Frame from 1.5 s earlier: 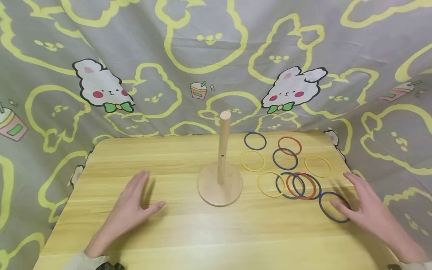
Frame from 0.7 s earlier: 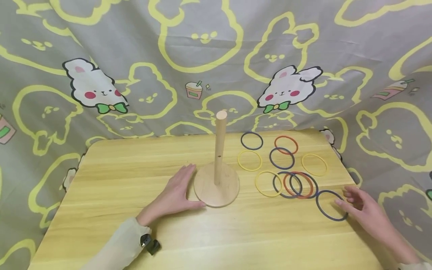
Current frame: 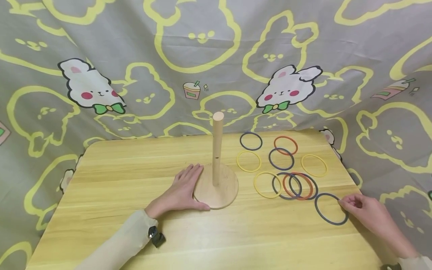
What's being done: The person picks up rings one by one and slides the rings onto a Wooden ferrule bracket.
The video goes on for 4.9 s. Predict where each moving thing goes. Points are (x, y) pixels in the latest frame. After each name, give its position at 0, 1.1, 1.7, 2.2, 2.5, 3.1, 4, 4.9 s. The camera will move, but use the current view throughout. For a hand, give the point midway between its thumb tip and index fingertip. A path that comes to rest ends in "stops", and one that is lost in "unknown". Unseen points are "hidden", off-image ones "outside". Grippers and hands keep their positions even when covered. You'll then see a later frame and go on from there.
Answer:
blue plastic ring: (331, 208) (326, 185) (298, 158) (269, 137) (245, 123) (220, 132) (218, 161) (215, 180)
right hand: (345, 203) (341, 184) (315, 152) (288, 128) (263, 114) (238, 123) (231, 154) (226, 173)

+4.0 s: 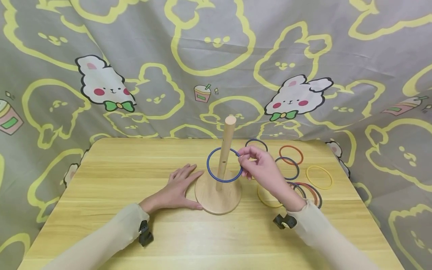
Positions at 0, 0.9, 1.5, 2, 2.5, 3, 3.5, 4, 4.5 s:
blue plastic ring: (225, 165) (220, 184) (220, 188) stops
right hand: (238, 158) (231, 177) (229, 182) (231, 183) (232, 183) (242, 180) (262, 178) (281, 181) (288, 187)

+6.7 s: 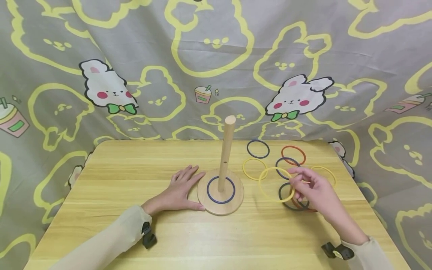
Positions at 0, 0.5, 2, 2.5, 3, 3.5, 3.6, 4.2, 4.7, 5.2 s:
yellow plastic ring: (277, 184) (281, 170) (249, 128) (231, 139) (227, 151) (225, 165) (225, 169) (223, 183) (222, 190) (221, 191)
right hand: (290, 178) (296, 164) (268, 122) (249, 132) (243, 145) (240, 160) (240, 162) (236, 178) (233, 183) (233, 185)

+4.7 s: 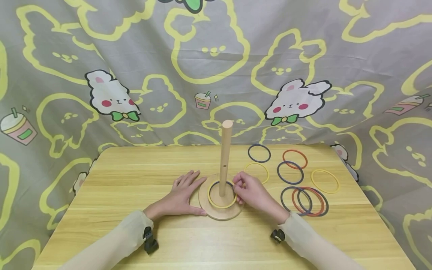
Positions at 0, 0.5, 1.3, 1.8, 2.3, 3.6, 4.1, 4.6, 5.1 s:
yellow plastic ring: (257, 173) (257, 173) (257, 173) (257, 173) (257, 174) (255, 180) (261, 161) (268, 139) (251, 127)
right hand: (234, 187) (234, 189) (244, 179) (262, 170) (268, 170) (267, 171) (274, 155) (285, 132) (271, 120)

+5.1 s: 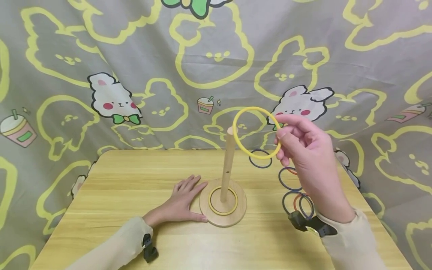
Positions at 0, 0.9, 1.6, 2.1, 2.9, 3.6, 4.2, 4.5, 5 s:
yellow plastic ring: (257, 133) (227, 150) (221, 172) (223, 183) (225, 196) (223, 198) stops
right hand: (276, 126) (245, 142) (234, 165) (235, 176) (235, 188) (234, 191) (235, 193) (238, 188) (256, 166)

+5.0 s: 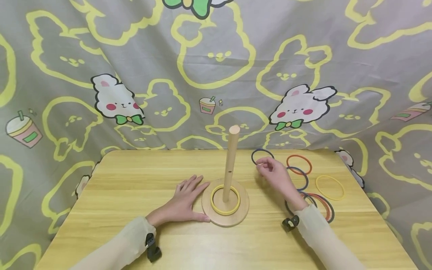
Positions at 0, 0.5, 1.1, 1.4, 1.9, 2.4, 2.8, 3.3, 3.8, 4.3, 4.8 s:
blue plastic ring: (263, 158) (263, 158) (263, 158) (262, 158) (264, 161) (265, 162) (263, 163) (260, 162) (263, 158) (266, 148) (268, 139)
right hand: (259, 166) (268, 154) (272, 152) (273, 156) (276, 161) (277, 162) (273, 158) (270, 157) (272, 153) (278, 144) (282, 135)

